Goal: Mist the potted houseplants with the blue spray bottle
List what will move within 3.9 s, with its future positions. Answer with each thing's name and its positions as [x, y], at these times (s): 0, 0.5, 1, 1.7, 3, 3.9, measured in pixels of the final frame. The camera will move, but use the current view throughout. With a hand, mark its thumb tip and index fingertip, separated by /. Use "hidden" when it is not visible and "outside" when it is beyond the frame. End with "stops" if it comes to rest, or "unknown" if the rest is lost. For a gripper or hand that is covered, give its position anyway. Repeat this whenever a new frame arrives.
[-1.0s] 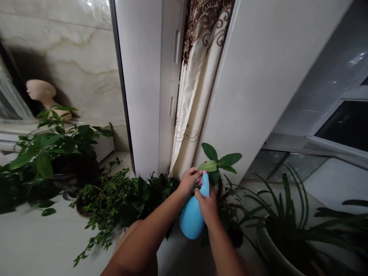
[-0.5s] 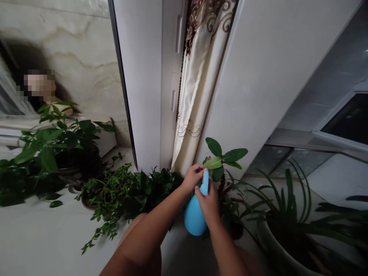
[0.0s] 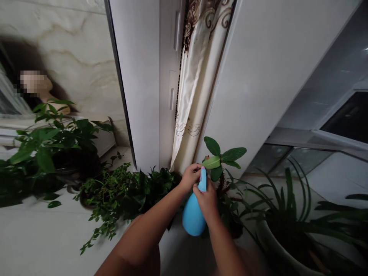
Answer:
blue spray bottle: [195, 210] [194, 210] [199, 211] [206, 211] [222, 246] [212, 261]
left hand: [208, 170]/[203, 172] [209, 171]/[204, 173] [212, 171]/[207, 174] [211, 172]/[208, 174] [208, 205]/[214, 232] [201, 227]/[209, 249]
right hand: [196, 184]/[198, 176] [197, 185]/[201, 171] [202, 185]/[210, 170] [213, 183]/[218, 172] [227, 221]/[230, 202] [215, 229]/[219, 218]

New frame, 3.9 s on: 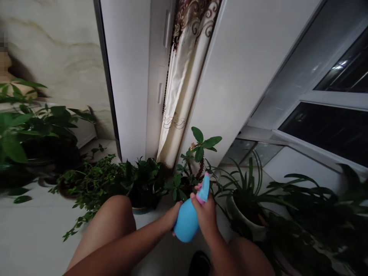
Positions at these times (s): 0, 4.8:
blue spray bottle: [189, 217] [163, 235]
left hand: [182, 197]/[188, 213] [179, 206]/[181, 206]
right hand: [192, 194]/[196, 187] [171, 224]/[178, 213]

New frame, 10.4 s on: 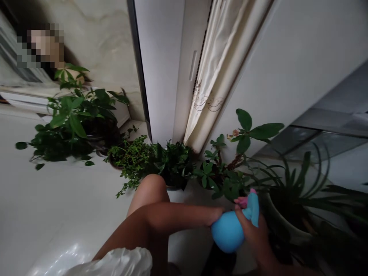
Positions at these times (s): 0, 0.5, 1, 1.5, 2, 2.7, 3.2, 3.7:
blue spray bottle: [231, 228] [250, 214] [241, 203] [242, 194] [285, 197] [252, 193] [232, 198] [236, 194]
right hand: [235, 204]/[237, 200] [256, 196]/[260, 188] [248, 184]/[250, 176] [249, 176]/[257, 163] [318, 190]/[320, 177] [267, 176]/[277, 163] [232, 178]/[239, 166] [243, 175]/[248, 167]

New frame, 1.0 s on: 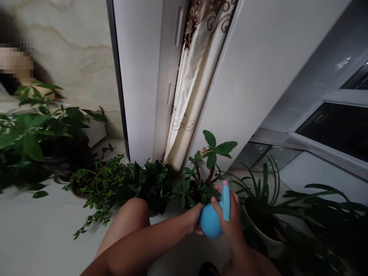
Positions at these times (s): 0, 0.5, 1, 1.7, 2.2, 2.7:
blue spray bottle: [213, 218] [213, 208] [243, 205] [221, 205] [206, 214] [208, 209]
left hand: [204, 204]/[210, 216] [203, 195]/[209, 202] [202, 195]/[206, 195] [204, 201]/[217, 213] [195, 204]/[205, 209] [195, 198]/[203, 204]
right hand: [215, 197]/[217, 189] [215, 189]/[222, 176] [260, 194]/[263, 183] [228, 187]/[236, 175] [203, 193]/[209, 180] [210, 188]/[215, 180]

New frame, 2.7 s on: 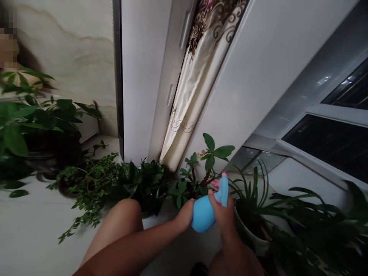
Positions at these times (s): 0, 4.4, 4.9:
blue spray bottle: [206, 211] [192, 252] [201, 247]
right hand: [209, 190]/[213, 183] [189, 220]/[190, 213] [207, 211]/[210, 201]

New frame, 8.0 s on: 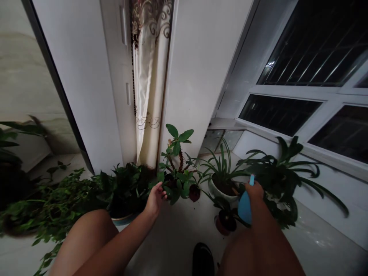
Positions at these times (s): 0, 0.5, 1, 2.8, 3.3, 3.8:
blue spray bottle: [246, 205] [247, 208] [263, 207] hidden [279, 177] [209, 173]
left hand: [160, 186]/[161, 183] [151, 180]/[154, 178] [152, 180]/[153, 178] unknown
right hand: [247, 180]/[250, 181] [259, 186]/[263, 186] [273, 186]/[278, 186] unknown

